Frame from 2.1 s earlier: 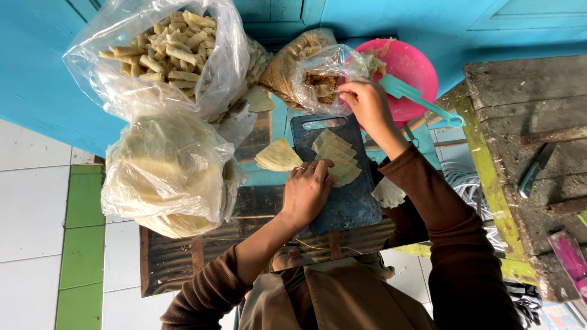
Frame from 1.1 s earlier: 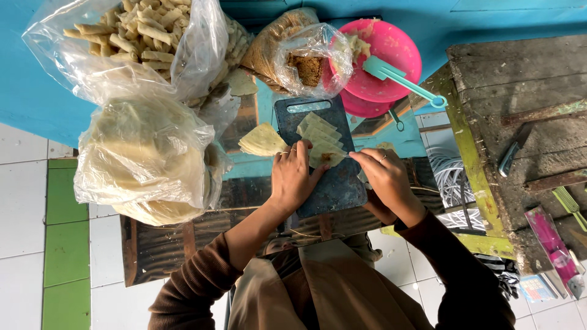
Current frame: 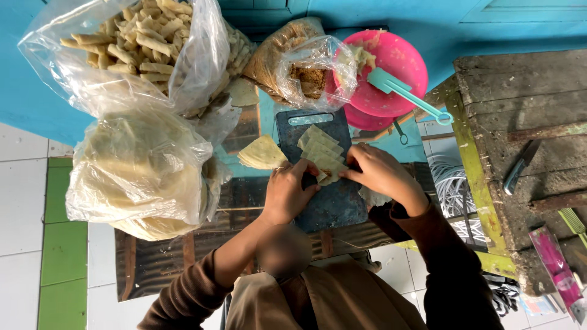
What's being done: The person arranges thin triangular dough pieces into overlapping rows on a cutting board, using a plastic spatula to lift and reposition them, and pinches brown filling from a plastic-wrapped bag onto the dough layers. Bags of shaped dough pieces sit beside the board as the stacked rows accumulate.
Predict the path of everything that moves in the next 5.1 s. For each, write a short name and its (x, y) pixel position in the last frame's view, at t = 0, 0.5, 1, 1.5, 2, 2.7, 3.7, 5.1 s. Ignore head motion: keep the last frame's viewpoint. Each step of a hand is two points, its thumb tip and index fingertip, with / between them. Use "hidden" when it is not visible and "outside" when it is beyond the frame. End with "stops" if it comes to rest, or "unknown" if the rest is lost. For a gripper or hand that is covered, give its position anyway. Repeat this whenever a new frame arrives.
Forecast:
thin triangular dough wrapper: (328, 172) (326, 174) (319, 167) (323, 170) (321, 168) stops
left hand: (318, 189)/(313, 172) (315, 183)/(315, 179) (313, 173)/(312, 169) (319, 175)/(312, 172) (314, 167)/(311, 165) (310, 175)/(313, 167) (323, 174)/(312, 166) (308, 170)/(307, 165)
right hand: (340, 174)/(352, 161) (334, 173)/(334, 167) (322, 172)/(327, 160) (329, 174)/(333, 167) (330, 168)/(327, 163) (331, 176)/(328, 166) (333, 175)/(328, 165) (324, 171)/(323, 165)

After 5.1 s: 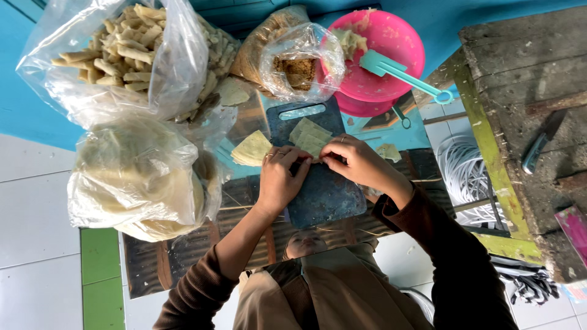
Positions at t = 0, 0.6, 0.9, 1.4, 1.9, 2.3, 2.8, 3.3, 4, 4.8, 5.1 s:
left hand: (308, 161)/(307, 157) (310, 167)/(310, 157) (310, 164)/(310, 158) (308, 165)/(307, 160) (307, 167)/(309, 162) (308, 173)/(312, 159) (306, 176)/(314, 165) (303, 178)/(311, 168) (306, 157)/(304, 153) stops

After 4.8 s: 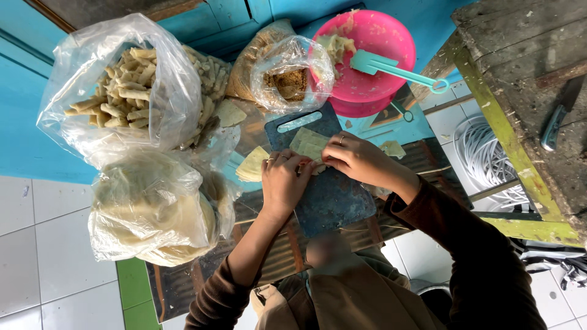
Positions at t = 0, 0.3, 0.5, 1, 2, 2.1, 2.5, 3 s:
thin triangular dough wrapper: (318, 168) (319, 169) (319, 169) (317, 167) (316, 144) (318, 144) (308, 89) hidden
left hand: (314, 164)/(308, 162) (316, 165)/(310, 163) (316, 164)/(310, 163) (312, 163)/(306, 162) (309, 166)/(295, 162) (311, 165)/(299, 163) (321, 161)/(313, 155) (318, 165)/(311, 152)
right hand: (327, 166)/(326, 159) (331, 174)/(329, 167) (334, 174)/(331, 167) (324, 166)/(322, 158) (324, 144)/(318, 135) (327, 140)/(322, 133) (322, 88)/(317, 78) (228, 102)/(218, 91)

